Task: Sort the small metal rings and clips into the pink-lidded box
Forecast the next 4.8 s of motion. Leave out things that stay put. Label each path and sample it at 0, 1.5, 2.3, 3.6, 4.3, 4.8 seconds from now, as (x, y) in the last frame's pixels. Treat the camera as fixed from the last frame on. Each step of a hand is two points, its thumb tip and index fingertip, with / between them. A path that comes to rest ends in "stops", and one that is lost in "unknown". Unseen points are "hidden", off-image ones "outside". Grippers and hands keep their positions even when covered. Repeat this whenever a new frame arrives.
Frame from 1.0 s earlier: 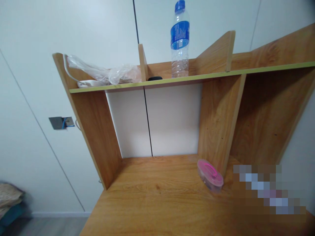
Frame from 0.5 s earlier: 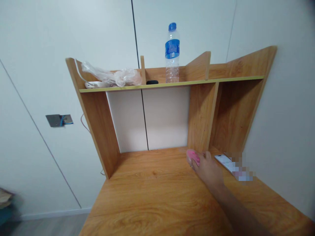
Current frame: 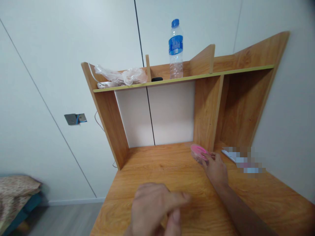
clear plastic box with pink handle: (199, 154) (169, 203) (173, 208) (171, 201) (172, 201) (171, 198)
pink oval tray: (199, 151) (168, 201) (173, 206) (171, 199) (172, 198) (171, 195)
left hand: (172, 205)/(183, 199) (172, 218)/(166, 196) (179, 228)/(167, 208) (168, 217)/(158, 186) (169, 212)/(153, 181) (166, 211)/(160, 188)
right hand: (203, 159)/(204, 154) (181, 217)/(171, 198) (187, 229)/(171, 207) (178, 213)/(177, 200) (176, 208)/(183, 184) (178, 206)/(180, 186)

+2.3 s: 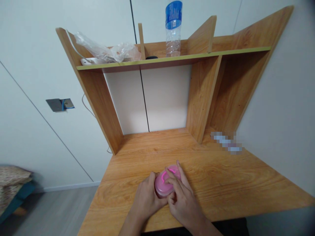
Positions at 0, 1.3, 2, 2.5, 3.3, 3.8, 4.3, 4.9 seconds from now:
clear plastic box with pink handle: (166, 182) (164, 177) (165, 177) (164, 175) (165, 175) (165, 176) (166, 177) (172, 170)
pink oval tray: (166, 181) (164, 176) (165, 174) (164, 173) (165, 173) (165, 173) (156, 169) (126, 168)
small dark ring: hidden hidden (171, 171) (169, 170) (170, 171) (170, 170) (161, 166) (130, 171)
cluster of small pale rings: hidden hidden (174, 175) (172, 174) (174, 175) (173, 174) (164, 169) hidden
black hair clips: hidden hidden hidden hidden hidden hidden (171, 177) (178, 172)
left hand: (171, 195)/(161, 182) (162, 188)/(152, 164) (162, 185)/(148, 160) (160, 184)/(155, 167) (160, 182)/(155, 167) (159, 182)/(155, 167) (149, 173)/(147, 163) (124, 165)/(123, 161)
right hand: (178, 196)/(165, 180) (170, 185)/(170, 174) (169, 181)/(176, 162) (170, 180)/(173, 164) (171, 180)/(174, 167) (172, 177)/(175, 166) (169, 182)/(174, 163) (177, 174)/(182, 162)

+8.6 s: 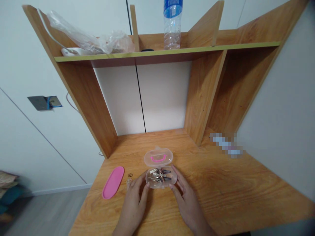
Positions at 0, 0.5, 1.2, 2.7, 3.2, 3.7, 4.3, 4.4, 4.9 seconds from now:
clear plastic box with pink handle: (161, 176) (158, 175) (156, 172) (156, 178) (156, 178) (156, 180) (162, 189) (160, 188) (143, 171)
black hair clips: (166, 174) (163, 172) hidden hidden hidden hidden hidden hidden (158, 178)
left hand: (149, 185)/(151, 173) (146, 184)/(147, 174) (144, 184)/(147, 183) (143, 185)/(142, 188) (140, 184)/(139, 175) (140, 185)/(141, 183) (157, 202)/(148, 175) (154, 197)/(144, 173) (142, 180)/(137, 174)
right hand: (171, 183)/(172, 167) (170, 186)/(170, 167) (169, 186)/(168, 172) (170, 184)/(165, 173) (172, 187)/(173, 168) (176, 187)/(172, 173) (191, 182)/(176, 187) (190, 182)/(175, 184) (168, 187)/(163, 189)

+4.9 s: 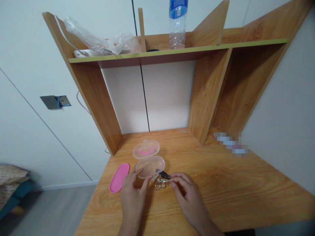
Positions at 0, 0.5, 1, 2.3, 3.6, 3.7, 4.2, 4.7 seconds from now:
clear plastic box with pink handle: (149, 167) (146, 163) (155, 161) (157, 153) stops
black hair clips: (164, 174) (164, 174) (164, 174) (161, 178) (161, 180) (161, 180) (163, 180) (162, 183)
left hand: (148, 176)/(143, 170) (148, 177)/(138, 164) (153, 178)/(145, 160) (154, 188)/(160, 185) (160, 191)/(164, 186) (159, 192)/(164, 183) (170, 202)/(166, 177) (160, 188)/(163, 178)
right hand: (173, 182)/(169, 184) (173, 183)/(169, 184) (172, 185)/(166, 181) (171, 189)/(163, 184) (168, 191)/(161, 186) (167, 191)/(161, 187) (169, 188)/(162, 188) (170, 192)/(163, 193)

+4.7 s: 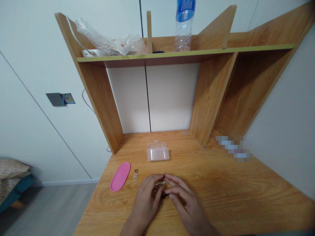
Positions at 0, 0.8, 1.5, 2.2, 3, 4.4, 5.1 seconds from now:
black hair clips: (163, 184) (168, 185) (166, 187) (166, 183) (165, 152) (158, 158) (159, 158)
left hand: (162, 188)/(164, 178) (161, 186)/(166, 184) (163, 188)/(166, 183) (161, 187)/(163, 178) (158, 162)/(160, 154) (152, 160)/(150, 152) (151, 161)/(151, 154)
right hand: (171, 193)/(164, 194) (171, 189)/(169, 187) (170, 187)/(164, 184) (175, 188)/(170, 184) (171, 152)/(169, 149) (167, 155)/(165, 152) (168, 161)/(164, 160)

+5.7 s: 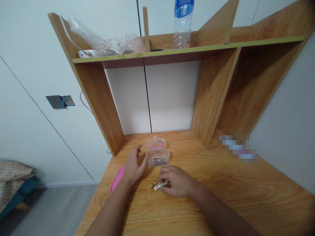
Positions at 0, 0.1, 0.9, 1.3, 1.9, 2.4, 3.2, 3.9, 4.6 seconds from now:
long gold hair clip: (160, 186) (162, 181) (161, 178) (160, 172) (157, 170) (152, 168) (154, 162) (151, 159) (154, 158)
gold hair clip: hidden hidden hidden (165, 175) (164, 175) (164, 170) (163, 161) (169, 158) (165, 158)
looped metal hair clip: (166, 195) (166, 194) (166, 188) stops
left hand: (145, 156)/(142, 146) (145, 158)/(145, 153) (149, 178)/(145, 184) (156, 174)/(151, 180) (155, 165)/(154, 169) (150, 163)/(151, 167) (158, 171)/(156, 166) (150, 155)/(154, 163) (155, 159)/(160, 161)
right hand: (161, 189)/(158, 186) (161, 185)/(159, 184) (164, 178)/(160, 177) (161, 170)/(160, 169) (163, 172)/(163, 173) (162, 173)/(160, 173) (163, 168)/(161, 158) (169, 159)/(163, 161) (166, 158)/(166, 156)

